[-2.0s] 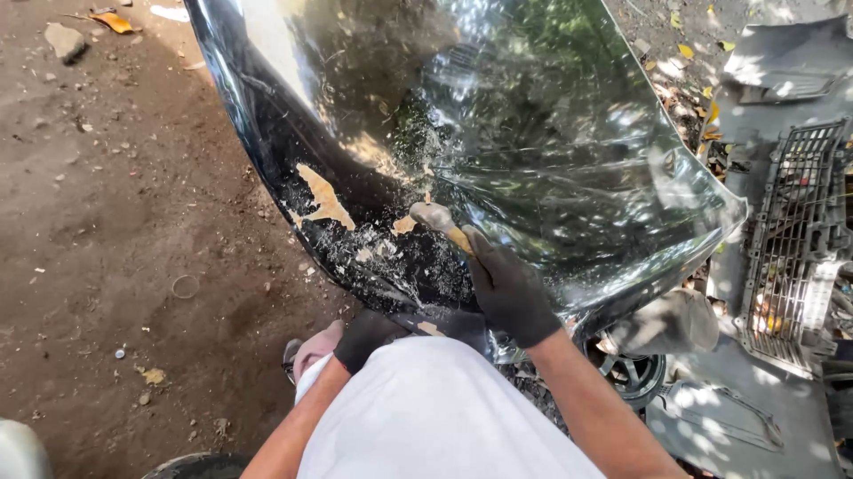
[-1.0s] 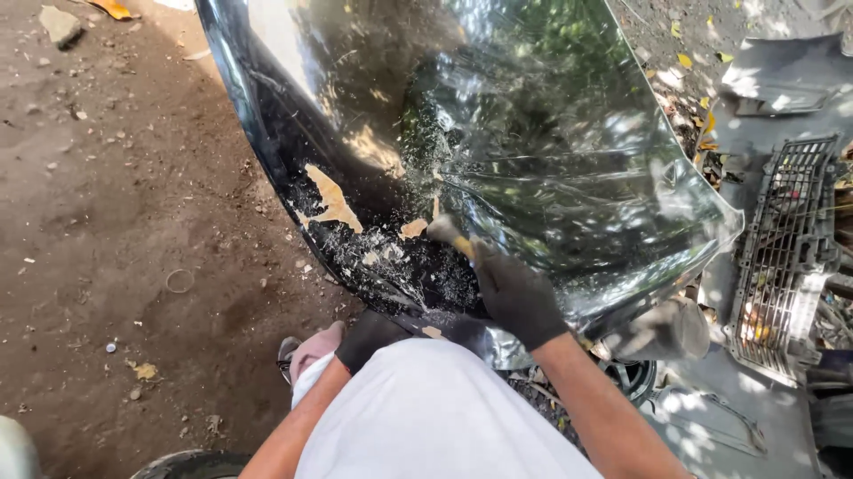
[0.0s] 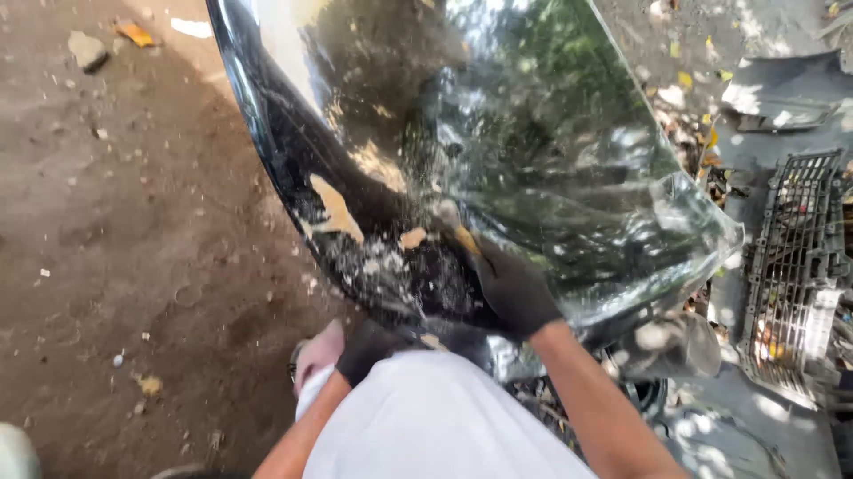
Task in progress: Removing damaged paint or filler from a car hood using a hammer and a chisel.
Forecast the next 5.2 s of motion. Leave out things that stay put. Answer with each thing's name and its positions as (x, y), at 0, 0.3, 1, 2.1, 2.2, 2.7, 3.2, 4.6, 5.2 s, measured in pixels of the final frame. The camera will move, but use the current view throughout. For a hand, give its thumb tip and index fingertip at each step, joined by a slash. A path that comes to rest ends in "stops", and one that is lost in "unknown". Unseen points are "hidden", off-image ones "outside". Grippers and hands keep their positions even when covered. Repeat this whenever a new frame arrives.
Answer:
yellow-handled hammer: (461, 234) (448, 242) (457, 246) (447, 248) (447, 246) (475, 218) (458, 241) (438, 236) (442, 229)
left hand: (415, 321)/(421, 295) (407, 330)/(416, 315) (410, 308)/(417, 278) (384, 315)/(390, 284) (385, 313)/(391, 282) (378, 318)/(384, 286) (420, 317)/(422, 281) (417, 312)/(418, 281) (423, 299)/(425, 270)
right hand: (473, 261)/(472, 238) (462, 274)/(463, 252) (464, 272)/(467, 244) (459, 273)/(464, 250) (460, 271)/(466, 248) (481, 251)/(487, 230) (471, 263)/(474, 244) (458, 269)/(456, 243) (461, 259)/(457, 233)

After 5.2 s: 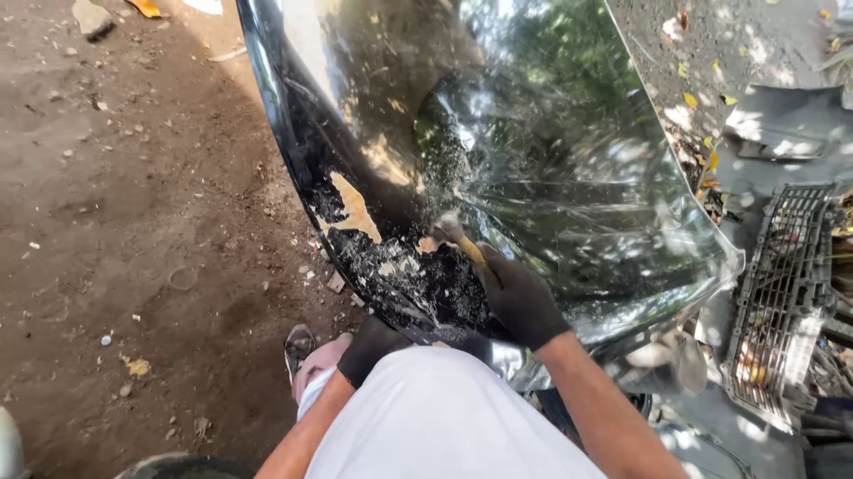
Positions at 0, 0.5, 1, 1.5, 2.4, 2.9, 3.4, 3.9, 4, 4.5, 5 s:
yellow-handled hammer: (465, 243) (472, 243) (469, 241) (479, 254) (482, 262) (508, 279) (525, 308) (526, 308) (526, 306) (520, 310) (515, 312)
metal chisel: hidden hidden hidden hidden hidden hidden hidden (380, 338) (388, 341) (399, 350) (401, 357)
left hand: (435, 310)/(438, 281) (413, 326)/(417, 302) (398, 319)/(403, 298) (395, 328)/(400, 311) (413, 343)/(420, 328) (408, 345)/(416, 334) (378, 329)/(387, 331) (395, 354)/(403, 348) (397, 365)/(414, 350) (381, 363)/(385, 363) (397, 382)/(395, 383)
right hand: (483, 276)/(480, 249) (490, 272)/(490, 247) (484, 274)/(483, 252) (495, 280)/(496, 257) (492, 285)/(492, 264) (516, 305)/(521, 289) (525, 331)/(530, 322) (526, 329)/(531, 322) (526, 328)/(531, 320) (514, 326)/(527, 321) (509, 326)/(525, 323)

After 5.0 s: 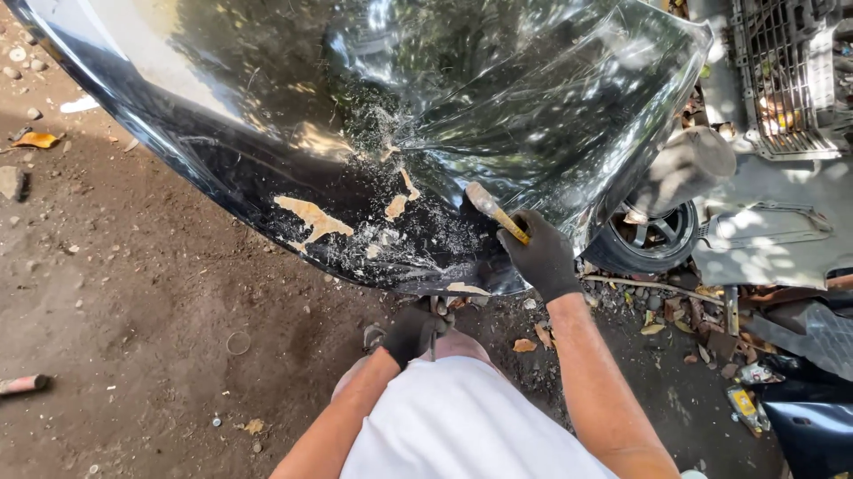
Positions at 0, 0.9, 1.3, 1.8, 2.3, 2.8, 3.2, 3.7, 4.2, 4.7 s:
yellow-handled hammer: (500, 217) (527, 247) (528, 254) (533, 255) (508, 251) (509, 251) (514, 245) (527, 242) (512, 246) (538, 252)
metal chisel: (433, 309) (465, 308) (457, 326) (464, 308) (463, 313) (468, 308) (468, 311) (466, 307) (459, 319) (451, 331)
left hand: (441, 330)/(441, 332) (472, 316)/(477, 331) (478, 307)/(476, 320) (476, 326)/(489, 315) (479, 319)/(474, 320) (485, 320)/(478, 318) (486, 319)/(479, 321) (484, 321)/(477, 322) (465, 325)/(478, 315) (463, 306)/(472, 312)
right hand: (501, 232)/(514, 221) (531, 265)/(524, 259) (535, 279)/(531, 263) (544, 279)/(547, 253) (524, 277)/(527, 251) (526, 276)/(528, 247) (528, 273)/(530, 250) (543, 268)/(547, 239) (527, 277)/(526, 248) (540, 284)/(533, 281)

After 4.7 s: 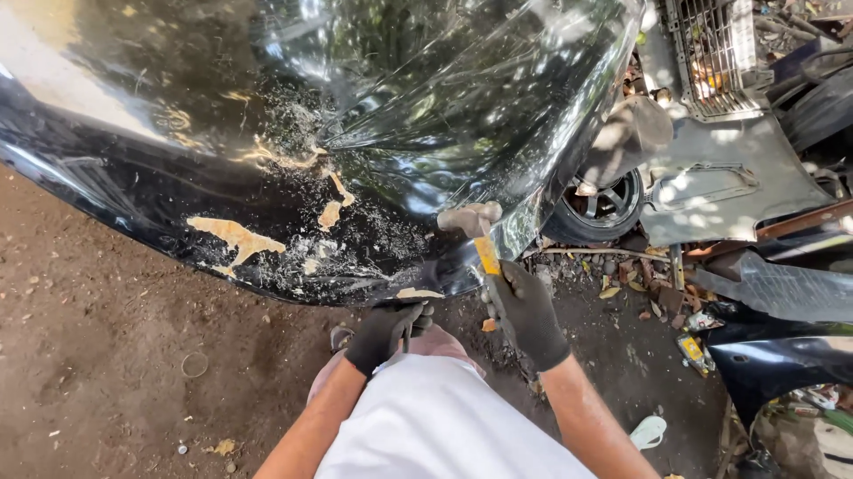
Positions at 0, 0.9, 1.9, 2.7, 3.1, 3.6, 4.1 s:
yellow-handled hammer: (484, 247) (462, 266) (466, 238) (463, 249) (467, 241) (444, 261) (457, 255)
left hand: (416, 308)/(427, 312) (433, 304)/(438, 313) (434, 304)/(436, 311) (428, 321)/(440, 306) (446, 316)/(445, 318) (432, 319)/(434, 314) (434, 315)/(433, 313)
right hand: (488, 281)/(482, 277) (483, 288)/(478, 259) (488, 264)/(484, 240) (484, 274)/(478, 249) (487, 266)/(485, 242) (473, 283)/(467, 259) (480, 279)/(473, 253)

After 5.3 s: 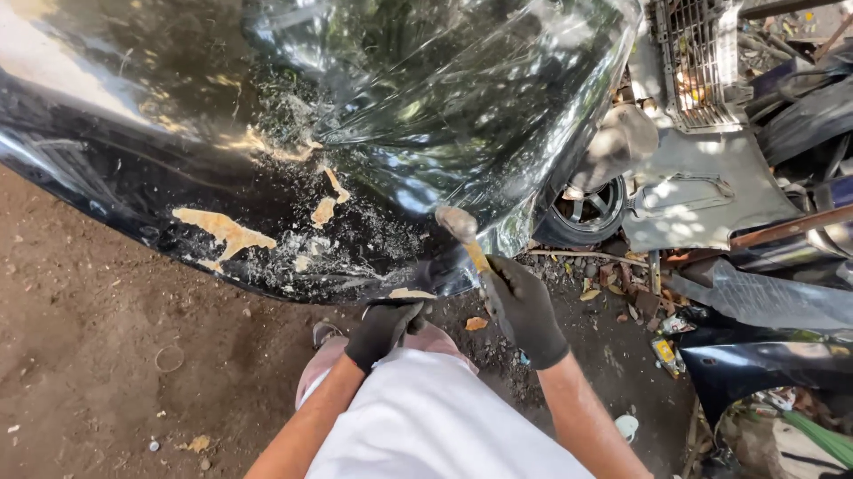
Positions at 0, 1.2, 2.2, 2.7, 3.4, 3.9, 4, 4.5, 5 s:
yellow-handled hammer: (472, 246) (463, 246) (451, 239) (447, 237) (451, 227) (455, 237) (463, 238) (487, 226) (491, 232)
left hand: (417, 305)/(426, 311) (430, 307)/(435, 316) (424, 309)/(428, 312) (419, 309)/(427, 320) (423, 303)/(429, 311) (427, 311)/(434, 317) (429, 309)/(435, 320) (442, 306)/(446, 320) (439, 309)/(445, 320)
right hand: (488, 278)/(481, 267) (495, 254)/(479, 229) (480, 250)/(465, 227) (478, 249)/(462, 227) (481, 245)/(467, 221) (485, 253)/(472, 230) (492, 248)/(477, 223) (513, 242)/(502, 219) (517, 248)/(505, 224)

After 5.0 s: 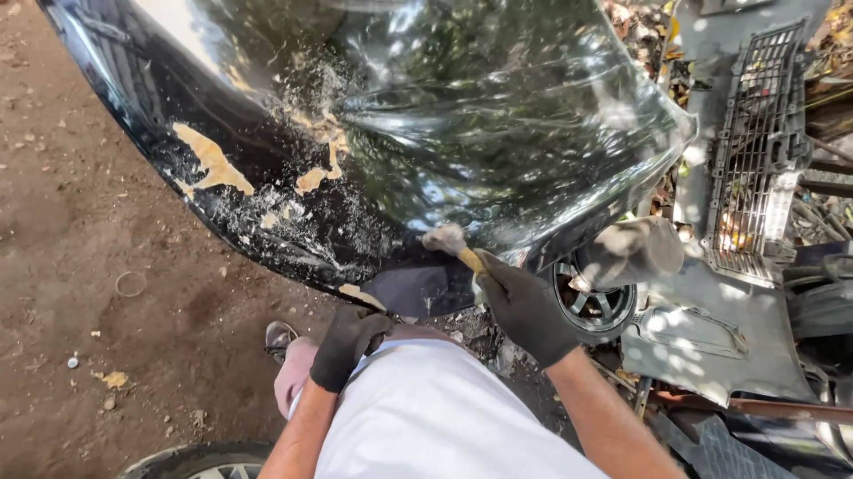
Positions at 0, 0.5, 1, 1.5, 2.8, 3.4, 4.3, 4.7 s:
yellow-handled hammer: (464, 254) (524, 249) (512, 252) (489, 237) (433, 241) (424, 243) (416, 232) (408, 237)
metal chisel: hidden hidden (364, 319) (386, 318) (366, 317) (361, 317) (356, 314) (354, 319)
left hand: (386, 316)/(387, 331) (367, 331)/(378, 319) (379, 327)/(371, 328) (403, 328)/(389, 336) (384, 337)/(373, 336) (379, 336)/(369, 331) (372, 332)/(360, 322) (368, 334)/(356, 332)
right hand: (482, 280)/(481, 252) (532, 275)/(531, 261) (521, 272)/(528, 247) (500, 262)/(500, 241) (455, 271)/(445, 242) (448, 262)/(438, 232) (438, 256)/(433, 237) (437, 264)/(426, 240)

